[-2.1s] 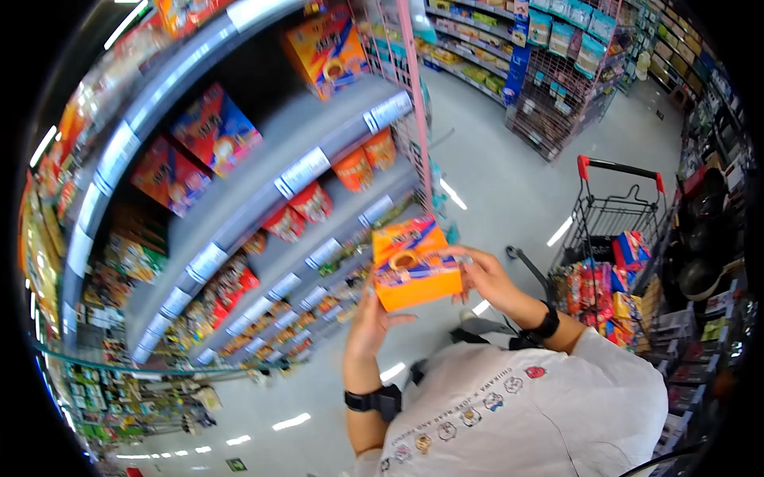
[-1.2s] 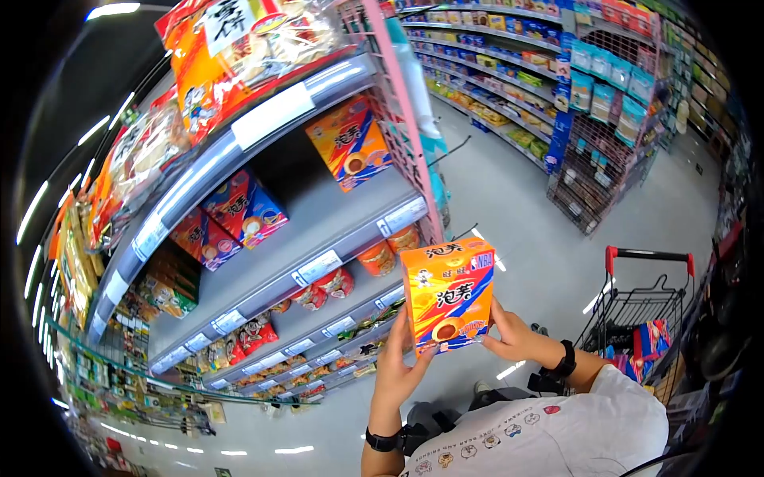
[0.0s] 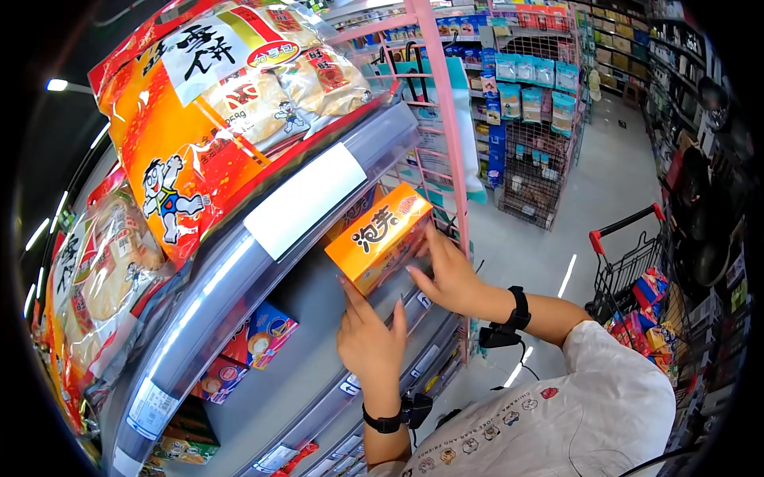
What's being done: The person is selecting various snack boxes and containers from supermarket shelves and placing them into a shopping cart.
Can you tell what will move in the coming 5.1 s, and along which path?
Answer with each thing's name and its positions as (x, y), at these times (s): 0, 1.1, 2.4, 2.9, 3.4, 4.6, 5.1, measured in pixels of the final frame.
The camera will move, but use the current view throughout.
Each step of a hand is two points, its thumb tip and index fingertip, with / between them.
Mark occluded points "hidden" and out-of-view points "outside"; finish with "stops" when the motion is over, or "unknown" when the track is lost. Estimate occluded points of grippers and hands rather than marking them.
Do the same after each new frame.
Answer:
orange puff snack box: (380, 238) (372, 226) stops
left hand: (396, 305)/(342, 281) (408, 313)/(370, 271) (409, 308)/(377, 276) (409, 309)/(378, 278) (473, 335)/(458, 304) (650, 369)/(655, 356) (646, 359)/(642, 355)
right hand: (414, 270)/(427, 216) (411, 287)/(395, 251) (410, 290)/(397, 274) (410, 293)/(398, 278) (483, 331)/(472, 302) (657, 379)/(657, 377) (641, 372)/(644, 376)

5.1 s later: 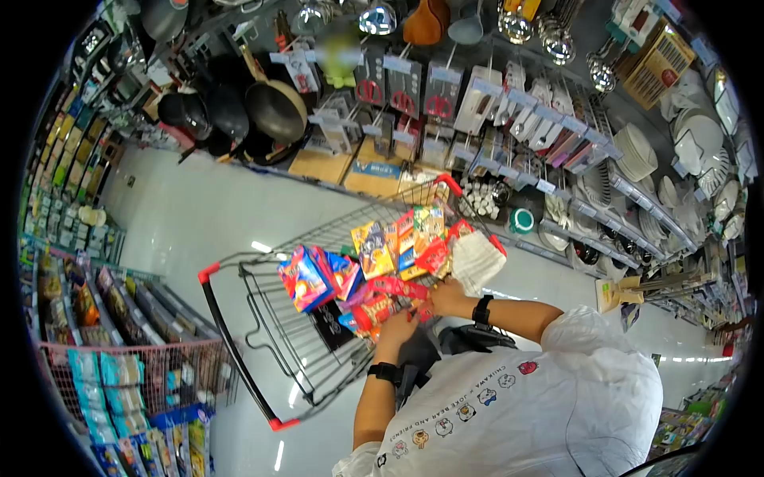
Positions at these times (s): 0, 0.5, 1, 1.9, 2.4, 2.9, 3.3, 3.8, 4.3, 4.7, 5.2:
red and black wafer roll box: (401, 290) (402, 292) (395, 292) (464, 329) outside outside outside outside outside outside outside
left hand: (420, 317)/(408, 310) (420, 322)/(424, 321) (403, 306)/(409, 310) (529, 338)/(515, 333) outside outside outside outside outside outside (644, 474)/outside
right hand: (430, 308)/(434, 296) (422, 315)/(433, 312) (411, 299)/(425, 301) (491, 306)/(479, 310) outside outside outside outside outside outside outside

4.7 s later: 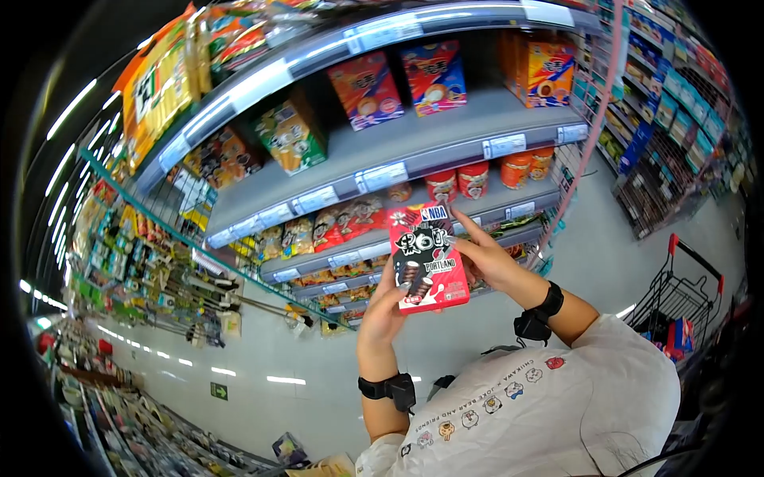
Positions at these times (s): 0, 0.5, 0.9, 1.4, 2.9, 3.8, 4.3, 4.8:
red and black wafer roll box: (427, 258) (295, 320) (271, 323) (246, 206) (242, 146) (254, 147) stops
left hand: (402, 288)/(404, 253) (308, 348)/(285, 319) (285, 331)/(260, 311) (258, 226)/(229, 219) (244, 170)/(226, 155) (253, 178)/(255, 165) (259, 176)/(256, 161) (259, 171)/(258, 160)
right hand: (455, 244)/(448, 217) (331, 327)/(320, 293) (311, 317)/(286, 303) (280, 224)/(257, 199) (248, 193)/(250, 145) (258, 197)/(265, 177) stops

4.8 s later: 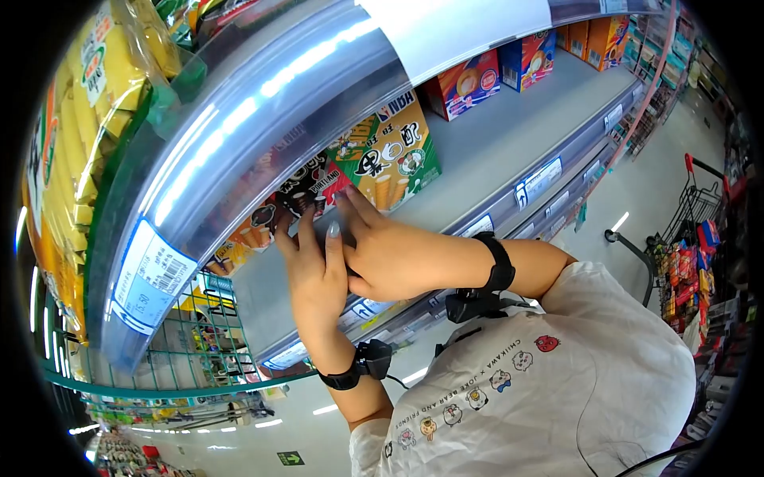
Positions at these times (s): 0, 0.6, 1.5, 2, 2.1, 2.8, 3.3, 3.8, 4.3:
pink puff snack box: hidden hidden (694, 288) (694, 288) (694, 288) (697, 277) (684, 270) (680, 271) (677, 270)
left hand: (332, 230)/(312, 210) (326, 337)/(292, 291) (664, 281)/(670, 264) (684, 311)/(684, 293) (685, 316)/(685, 300) (714, 263)/(713, 265) (705, 263)/(697, 266) (694, 273)/(691, 278) (695, 275)/(687, 277)
right hand: (349, 275)/(344, 234) (389, 309)/(364, 307) (676, 276)/(682, 270) (690, 330)/(688, 335) (691, 334)/(688, 339) (718, 274)/(721, 280) (708, 276)/(710, 285) (707, 278)/(712, 283) (701, 281)/(709, 280)

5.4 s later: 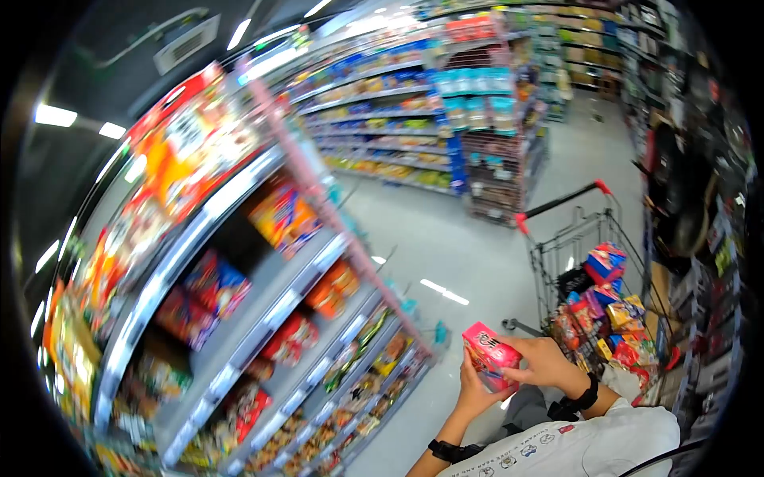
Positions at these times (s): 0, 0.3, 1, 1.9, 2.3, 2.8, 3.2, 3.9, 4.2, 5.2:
pink puff snack box: (492, 357) (414, 389) (345, 391) (337, 392) (337, 370) (342, 366) (345, 366) (337, 337) (350, 326) (323, 348)
left hand: (512, 388)/(464, 348) (421, 417)/(375, 392) (302, 413)/(324, 384) (304, 424)/(319, 394) (308, 419)/(298, 398) (335, 401)/(288, 394) (339, 391)/(292, 388) (330, 384)/(302, 380) (342, 366)/(310, 364) (277, 370)/(235, 363)
right hand: (505, 372)/(501, 338) (424, 420)/(396, 383) (359, 397)/(328, 367) (377, 433)/(335, 415) (345, 407)/(322, 363) (342, 384)/(336, 329) (347, 378)/(337, 329) (374, 357)/(367, 329) (381, 334)/(375, 316) (298, 362)/(269, 332)

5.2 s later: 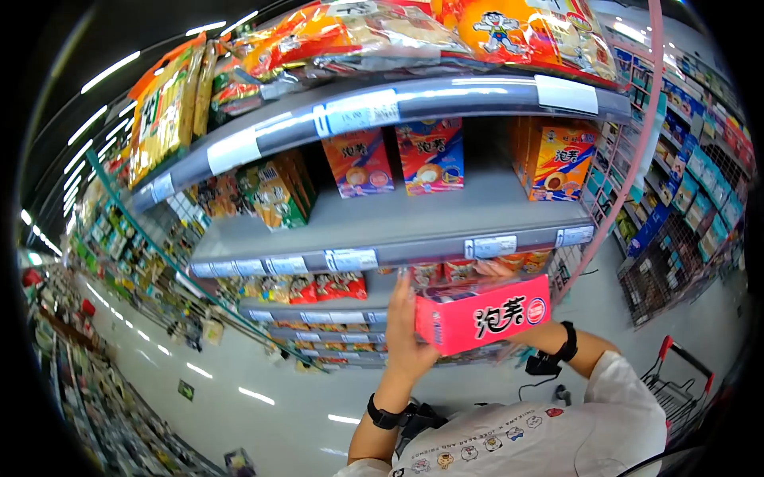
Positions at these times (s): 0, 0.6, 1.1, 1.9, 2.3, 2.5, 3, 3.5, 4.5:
pink puff snack box: (483, 312) (352, 189) (343, 186) (352, 184) (353, 183) (353, 181) (353, 179) (355, 180) (358, 173)
left hand: (451, 322)/(410, 280) (343, 219)/(309, 193) (336, 190)/(311, 180) (355, 202)/(317, 179) (348, 210)/(319, 180) (347, 212)/(318, 175) (349, 207)/(319, 179) (355, 211)/(346, 191) (341, 206)/(339, 192)
right hand: (478, 331)/(480, 275) (375, 215)/(377, 181) (380, 213)/(382, 168) (384, 204)/(385, 150) (380, 206)/(390, 149) (378, 206)/(390, 153) (379, 204)/(391, 153) (380, 206)/(391, 155) (385, 208)/(387, 156)

